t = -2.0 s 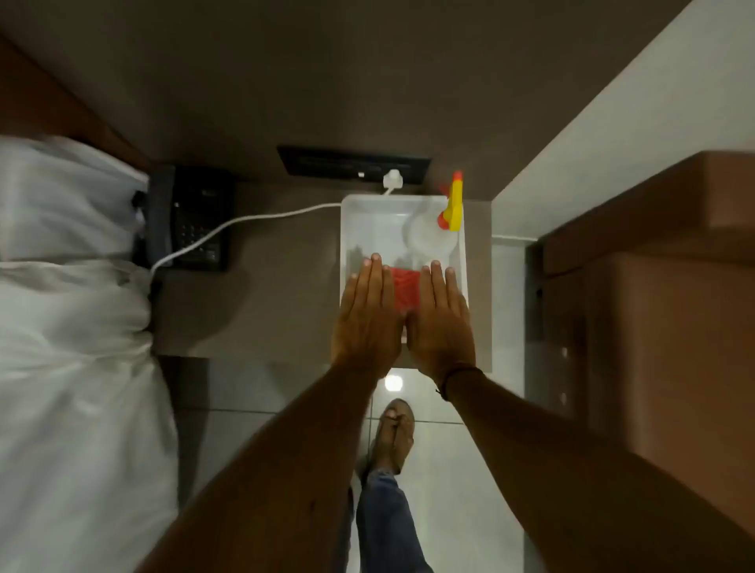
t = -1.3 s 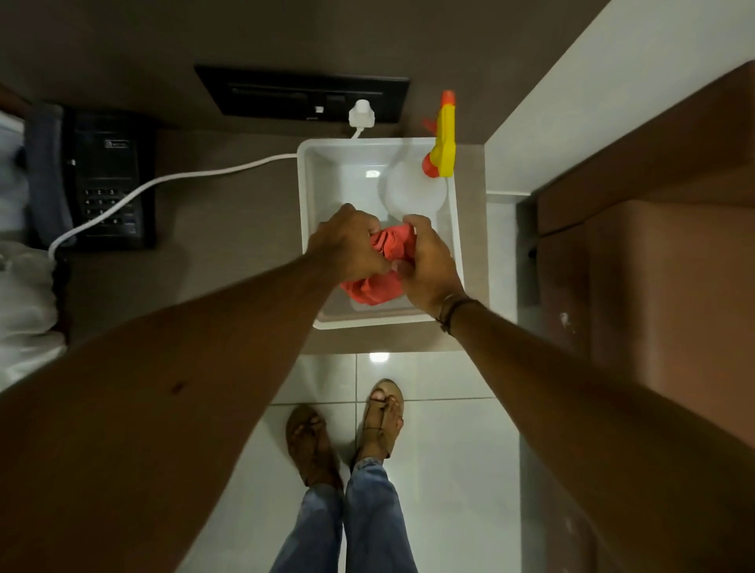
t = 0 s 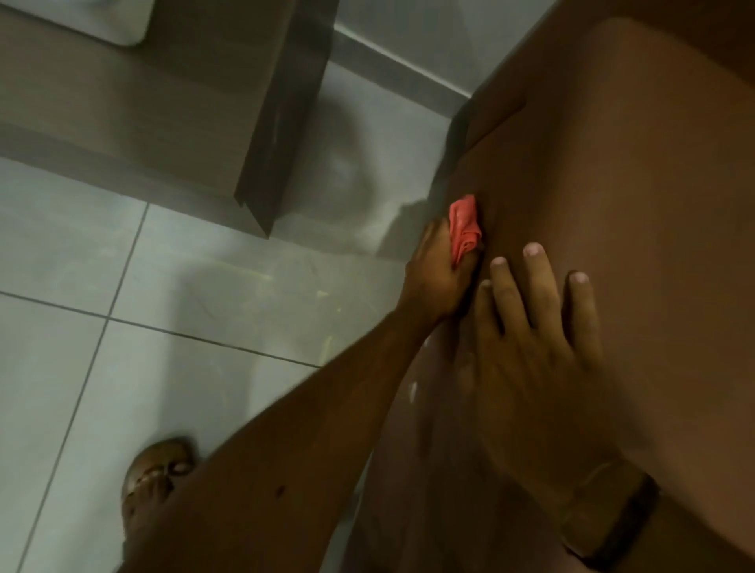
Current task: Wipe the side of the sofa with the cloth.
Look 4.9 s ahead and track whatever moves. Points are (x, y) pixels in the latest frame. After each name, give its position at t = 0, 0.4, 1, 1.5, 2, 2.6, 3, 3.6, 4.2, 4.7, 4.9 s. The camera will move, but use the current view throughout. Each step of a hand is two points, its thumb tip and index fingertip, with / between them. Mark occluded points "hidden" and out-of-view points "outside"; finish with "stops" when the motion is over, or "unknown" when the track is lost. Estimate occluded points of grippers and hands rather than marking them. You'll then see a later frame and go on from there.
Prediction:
red cloth: (464, 228) (429, 277) (439, 305) (422, 317) (465, 262) (410, 406) (410, 368) (398, 485) (371, 548) (374, 540) (361, 537)
left hand: (481, 241)/(463, 208) (444, 284)/(436, 255) (456, 316)/(449, 273) (439, 318)/(440, 299) (473, 278)/(466, 239) (424, 407)/(418, 371) (423, 376)/(416, 348) (413, 501)/(408, 444) (388, 563)/(385, 500) (385, 554)/(382, 493) outside/(371, 513)
right hand: (479, 329)/(509, 285) (481, 344)/(503, 284) (494, 377)/(517, 303) (490, 382)/(525, 308) (479, 385)/(515, 318) (475, 389)/(511, 324) (466, 426)/(507, 353) outside/(473, 500) outside/(467, 534) outside outside

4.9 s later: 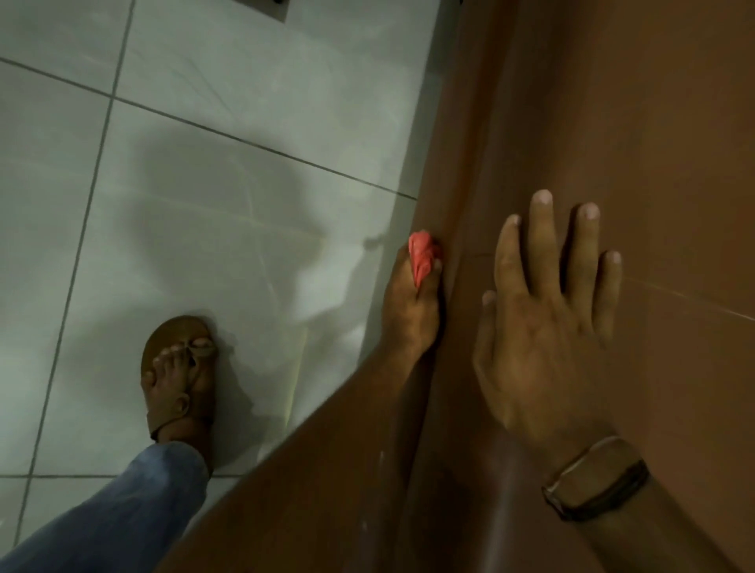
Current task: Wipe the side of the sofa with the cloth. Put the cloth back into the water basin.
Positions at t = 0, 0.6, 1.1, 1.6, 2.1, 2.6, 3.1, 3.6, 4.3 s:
red cloth: (421, 258) (390, 351) (367, 426) (369, 494) (373, 544) (367, 540) (365, 529) (414, 392) hidden
left hand: (440, 268)/(425, 249) (412, 368)/(403, 342) (382, 436)/(378, 389) (384, 503)/(375, 449) (386, 561)/(379, 498) (375, 552)/(369, 498) (382, 542)/(377, 494) (418, 399)/(410, 371) unknown
right hand: (502, 302)/(528, 229) (491, 397)/(519, 326) (452, 440)/(482, 370) (464, 487)/(493, 413) outside/(447, 564) outside outside/(450, 572) outside/(450, 548) unknown

